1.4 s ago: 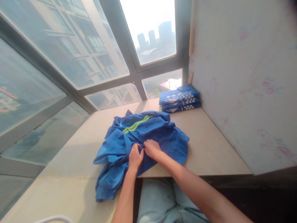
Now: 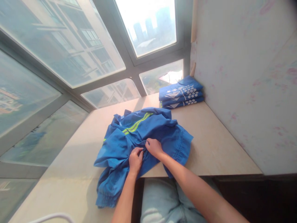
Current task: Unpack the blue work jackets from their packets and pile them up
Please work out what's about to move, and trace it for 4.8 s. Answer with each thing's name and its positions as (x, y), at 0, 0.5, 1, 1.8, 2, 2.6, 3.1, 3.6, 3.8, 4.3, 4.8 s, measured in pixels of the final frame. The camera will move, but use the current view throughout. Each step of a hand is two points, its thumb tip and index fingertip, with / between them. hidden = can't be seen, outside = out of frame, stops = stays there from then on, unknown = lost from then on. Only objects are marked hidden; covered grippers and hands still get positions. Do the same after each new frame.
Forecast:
blue work jacket with reflective stripes: (139, 138) (140, 142) (142, 142) (142, 140) (143, 140) (143, 142) (144, 149) (145, 150) (145, 151) (147, 150) (141, 150)
left hand: (142, 151)/(144, 150) (132, 158)/(135, 156) (140, 149)/(140, 144) (140, 148)/(143, 144) (140, 149)/(144, 146) (140, 153)/(145, 150) (133, 161)/(135, 157) (140, 143)/(140, 139) (140, 144)/(142, 140) (144, 148)/(147, 147) (115, 156)/(117, 152)
right hand: (147, 143)/(147, 146) (159, 137)/(158, 139) (151, 146)/(151, 145) (145, 146)/(145, 148) (145, 147)/(145, 147) (147, 144)/(145, 144) (157, 142)/(154, 140) (143, 141)/(142, 142) (143, 143)/(142, 142) (145, 139)/(145, 139) (157, 130)/(155, 130)

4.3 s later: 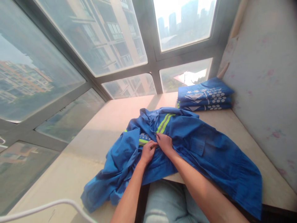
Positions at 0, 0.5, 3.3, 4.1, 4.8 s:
blue work jacket with reflective stripes: (159, 147) (152, 146) (97, 138) stops
blue work jacket with reflective stripes: (205, 92) (205, 92) (205, 92) (205, 92) (198, 92)
left hand: (155, 144)/(158, 144) (126, 146)/(128, 143) (119, 142)/(112, 141) (173, 132)/(170, 124) (172, 133)/(170, 124)
right hand: (158, 136)/(156, 136) (172, 129)/(169, 129) (189, 136)/(184, 135) (190, 131)/(187, 130) (197, 95)/(199, 92)

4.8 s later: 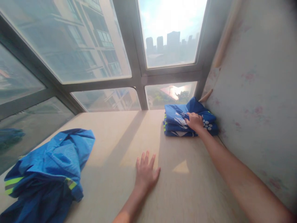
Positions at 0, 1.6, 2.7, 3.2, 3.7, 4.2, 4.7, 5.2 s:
blue work jacket with reflective stripes: (187, 116) (157, 187) (150, 189) (140, 180) (141, 194) (141, 182) (139, 181) (141, 178)
left hand: (158, 169)/(155, 155) (121, 205)/(123, 192) unknown
right hand: (186, 119)/(187, 115) (161, 174)/(159, 166) (193, 203)/(185, 184) (210, 161)/(197, 149) (184, 129)/(187, 116) (171, 213)/(161, 196) (183, 191)/(174, 184) (144, 220)/outside

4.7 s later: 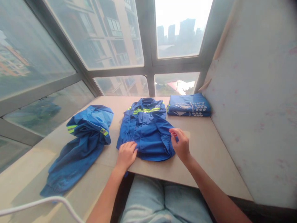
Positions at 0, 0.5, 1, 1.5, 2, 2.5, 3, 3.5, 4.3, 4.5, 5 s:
left hand: (136, 150)/(138, 146) (143, 162)/(145, 162) (148, 156)/(148, 157) (148, 161)/(150, 162) (149, 161)/(151, 162) (134, 167)/(136, 168) (152, 158)/(152, 153) (150, 156)/(151, 152) (149, 156)/(153, 155) (150, 156)/(153, 154) (141, 160)/(146, 158)
right hand: (173, 135)/(169, 132) (148, 155)/(146, 156) (150, 160)/(148, 159) (151, 159)/(149, 161) (152, 157)/(151, 158) (173, 147)/(172, 139) (156, 153)/(152, 153) (154, 155)/(151, 154) (153, 153)/(151, 153) (153, 153)/(152, 152) (168, 142)/(167, 142)

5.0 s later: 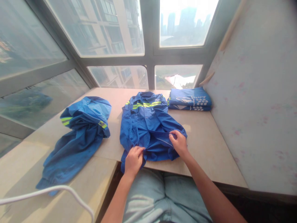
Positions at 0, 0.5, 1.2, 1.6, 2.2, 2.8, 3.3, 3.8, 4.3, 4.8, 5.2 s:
blue work jacket with reflective stripes: (149, 128) (151, 129) (152, 132) (152, 132) (153, 135) (153, 135) (154, 134) (153, 135) (154, 136) (154, 139) (154, 141)
left hand: (142, 152)/(147, 150) (147, 139)/(150, 134) (147, 138)/(151, 136) (148, 139)/(151, 138) (134, 142)/(138, 139) (149, 129)/(150, 124) (148, 128)/(150, 126) (147, 129)/(150, 127) (149, 130)/(152, 128) (135, 134)/(139, 129) (147, 122)/(150, 116)
right hand: (170, 135)/(169, 135) (150, 135)/(149, 133) (152, 137)/(150, 136) (152, 137)/(149, 136) (171, 130)/(168, 130) (152, 126)/(150, 125) (153, 127)/(150, 127) (151, 128)/(150, 129) (154, 125)/(152, 125) (166, 124)/(165, 122) (151, 120)/(149, 120)

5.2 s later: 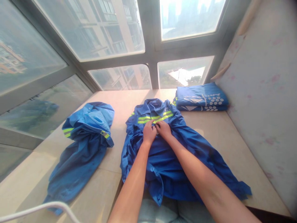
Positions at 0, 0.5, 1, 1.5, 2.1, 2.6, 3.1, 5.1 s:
blue work jacket with reflective stripes: (161, 149) (162, 150) (163, 149) (164, 150) (163, 152) (161, 142) (162, 142) (91, 125)
left hand: (153, 127)/(155, 121) (154, 126)/(156, 125) (154, 126)/(157, 125) (155, 126)/(158, 125) (130, 132)/(133, 129) (86, 92)/(84, 88) (108, 125)/(104, 122) (98, 129)/(92, 122)
right hand: (156, 125)/(155, 124) (158, 125)/(156, 125) (157, 125)/(157, 125) (160, 122)/(158, 121) (186, 116)/(184, 116) (200, 70)/(197, 69) (207, 110)/(204, 107) (186, 146)/(181, 146)

